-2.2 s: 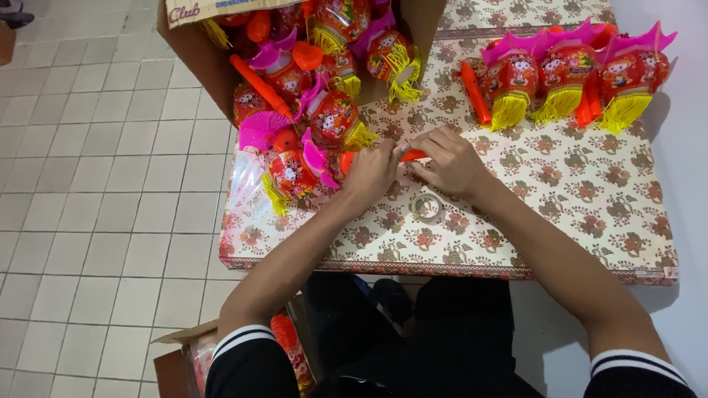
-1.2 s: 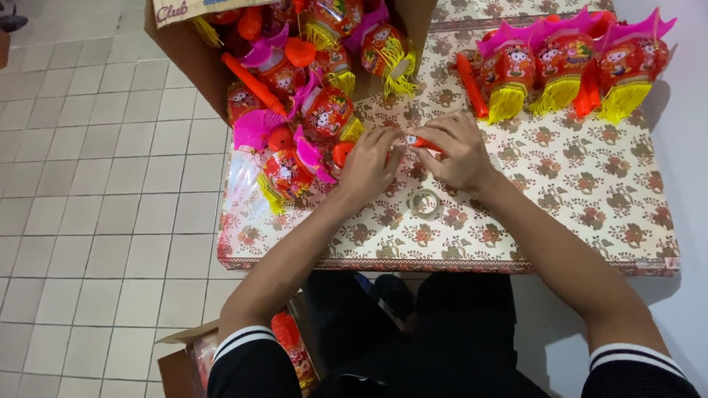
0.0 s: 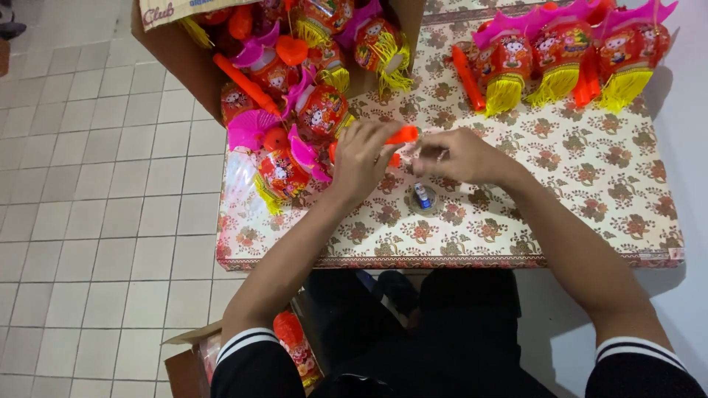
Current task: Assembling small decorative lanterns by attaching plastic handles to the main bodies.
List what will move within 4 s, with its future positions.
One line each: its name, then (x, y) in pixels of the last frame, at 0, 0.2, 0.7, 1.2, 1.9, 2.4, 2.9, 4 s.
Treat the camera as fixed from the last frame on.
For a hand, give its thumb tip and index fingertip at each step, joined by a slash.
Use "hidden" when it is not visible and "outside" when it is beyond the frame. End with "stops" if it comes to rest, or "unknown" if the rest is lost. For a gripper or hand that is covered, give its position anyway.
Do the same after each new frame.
orange plastic handle tube: (398, 136) (391, 135) (383, 129) (384, 123) (402, 146) (435, 129) (425, 145) (420, 153)
blue and white battery: hidden hidden hidden (435, 171) (427, 194) stops
left hand: (398, 144)/(401, 126) (389, 138)/(401, 132) (386, 136)/(403, 137) (390, 135)/(382, 112) (404, 151)/(395, 132) (405, 174)/(405, 131) (400, 159)/(402, 140) (404, 163)/(407, 145)
right hand: (405, 174)/(416, 172) (418, 136)/(400, 141) (418, 141)/(400, 139) (441, 161)/(438, 159) (418, 171)/(418, 149) (434, 145)/(434, 128) (432, 150)/(425, 142) (422, 145)/(436, 159)

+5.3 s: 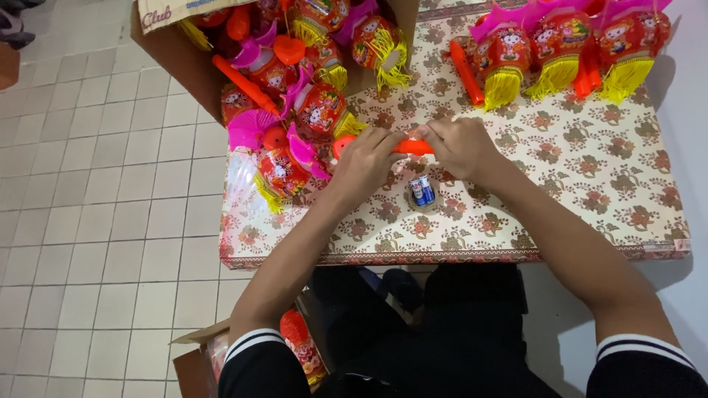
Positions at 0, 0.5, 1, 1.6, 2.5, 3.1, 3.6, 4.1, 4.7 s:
red lantern with pink roof and yellow tassel: (284, 170) (284, 170) (286, 159) (304, 150) (409, 86) (378, 87) (409, 96) stops
orange plastic handle tube: (417, 147) (415, 149) (420, 126) (434, 114) hidden hidden hidden hidden hidden
orange tapered handle cap: (396, 147) (396, 135) (396, 122) (405, 104) hidden hidden hidden hidden hidden
left hand: (406, 156)/(405, 138) (405, 157)/(401, 142) (292, 151)/(282, 131) (341, 179)/(270, 133) (423, 121)/(375, 63) (394, 107)/(340, 63) (437, 126)/(389, 79) stops
right hand: (421, 129)/(439, 149) (418, 136)/(434, 163) (432, 118)/(431, 133) (428, 114)/(426, 103) (441, 113)/(449, 93) (426, 123)/(428, 135) (469, 100)/(477, 75) (438, 114)/(449, 105) (442, 112)/(450, 105)

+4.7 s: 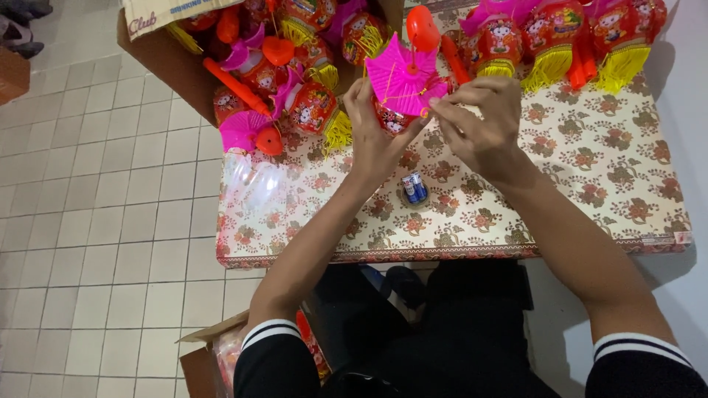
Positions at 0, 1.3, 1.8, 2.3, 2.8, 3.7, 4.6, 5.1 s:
red lantern with pink roof and yellow tassel: (400, 93) (381, 90) (401, 105) (389, 99) (418, 91) (392, 84) (415, 100) (455, 88)
left hand: (426, 119)/(375, 74) (384, 127)/(346, 63) (383, 141)/(380, 83) (375, 141)/(356, 76) (420, 136)/(399, 82) (408, 111)/(368, 79) (433, 145)/(372, 86) (404, 113)/(406, 103)
right hand: (430, 109)/(436, 101) (397, 153)/(407, 154) (446, 106)/(435, 96) (422, 116)/(430, 121) (448, 104)/(445, 87) (408, 136)/(412, 125) (432, 116)/(440, 61) (484, 99)/(484, 54)

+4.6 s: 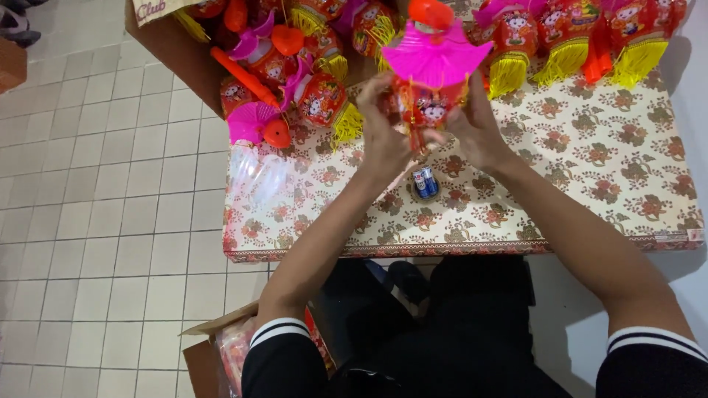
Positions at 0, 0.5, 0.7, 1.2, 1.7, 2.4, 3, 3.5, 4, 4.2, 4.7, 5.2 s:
red lantern with pink roof and yellow tassel: (429, 91) (470, 79) (495, 68) (455, 93) (402, 79) (399, 80) (385, 77) (396, 85) (393, 86) (391, 82) (400, 86) (399, 82)
left hand: (447, 137)/(385, 76) (417, 104)/(419, 94) (434, 115)/(440, 111) (417, 128)/(423, 88) (410, 106)/(385, 75) (400, 114)/(381, 73) (375, 109)/(357, 72) (399, 120)/(380, 80) (376, 126)/(366, 88) (372, 126)/(361, 92) (406, 122)/(385, 85) (422, 120)/(386, 76)
right hand: (448, 107)/(457, 51) (500, 90)/(500, 44) (540, 80)/(518, 70) (469, 79)/(455, 79) (436, 107)/(445, 96) (442, 111)/(427, 98) (443, 121)/(445, 133) (440, 105)/(428, 107) (435, 127)/(426, 119) (439, 123)/(431, 122) (431, 135)/(421, 118) (417, 130)/(401, 106)

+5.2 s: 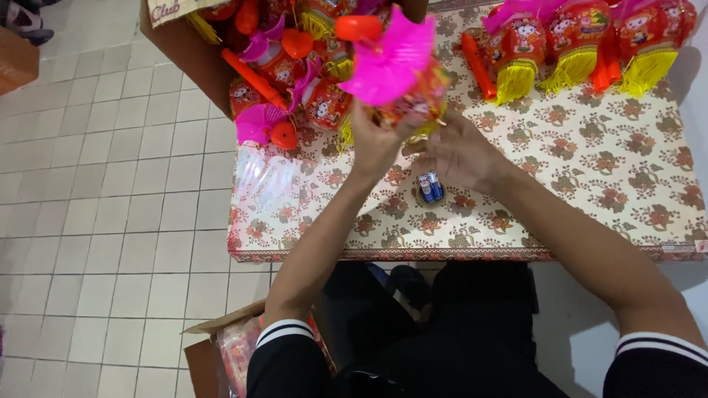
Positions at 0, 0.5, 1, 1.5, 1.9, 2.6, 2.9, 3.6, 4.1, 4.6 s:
red lantern with pink roof and yellow tassel: (406, 86) (393, 81) (419, 102) (395, 150) (416, 87) (568, 60) (667, 62) (649, 84) stops
orange plastic handle tube: hidden hidden hidden hidden (479, 70) (611, 50) outside (693, 93) (678, 116) (678, 116)
orange tapered handle cap: hidden hidden hidden hidden (477, 37) hidden hidden (706, 61) (695, 72) (695, 72)
red lantern with pink roof and yellow tassel: (325, 103) (325, 103) (325, 103) (325, 103) (325, 103) (325, 103) (325, 103) (325, 103) (325, 103) (335, 92)
left hand: (428, 125)/(394, 81) (393, 120)/(373, 89) (422, 142)/(408, 97) (391, 142)/(389, 110) (401, 101)/(396, 85) (558, 87)/(528, 49) (662, 88)/(615, 51) (625, 112)/(586, 85) (410, 98)/(424, 104) (314, 128)/(306, 105)
right hand: (423, 134)/(408, 111) (418, 147)/(413, 150) (425, 136)/(432, 111) (409, 135)/(426, 93) (460, 104)/(480, 79) (593, 79)/(631, 35) (689, 91)/outside (693, 98)/(674, 99) (571, 84)/(556, 89) (318, 117)/(336, 60)

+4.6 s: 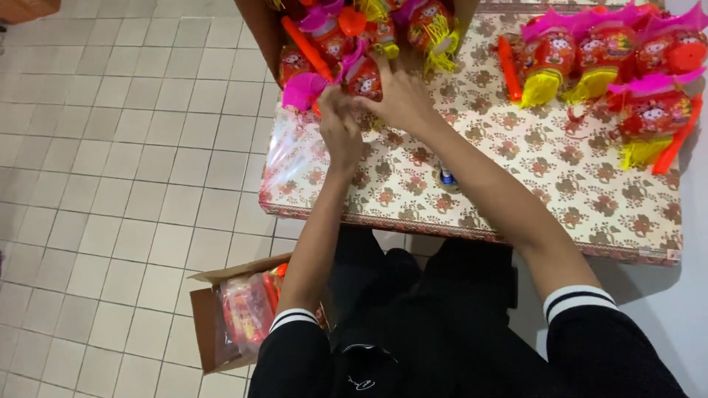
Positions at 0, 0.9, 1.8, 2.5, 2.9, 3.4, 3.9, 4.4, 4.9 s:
red lantern with pink roof and yellow tassel: (365, 77) (479, 87) (489, 82) (468, 78) (480, 62) stops
orange plastic handle tube: hidden (409, 121) (405, 101) (406, 115) (405, 117) (425, 129) (422, 126) (430, 123) (429, 122)
left hand: (343, 108)/(340, 86) (395, 85)/(394, 86) (411, 108)/(392, 113) (408, 117)/(400, 119) (408, 125)/(407, 109) (423, 138)/(424, 127) (423, 136)/(425, 117) (425, 123)/(419, 123) (427, 127)/(423, 118)
right hand: (350, 99)/(371, 48) (504, 102)/(488, 58) (496, 85)/(495, 60) (466, 96)/(479, 55) (478, 89)/(475, 79) (432, 132)/(436, 120) (429, 131)/(433, 115) stops

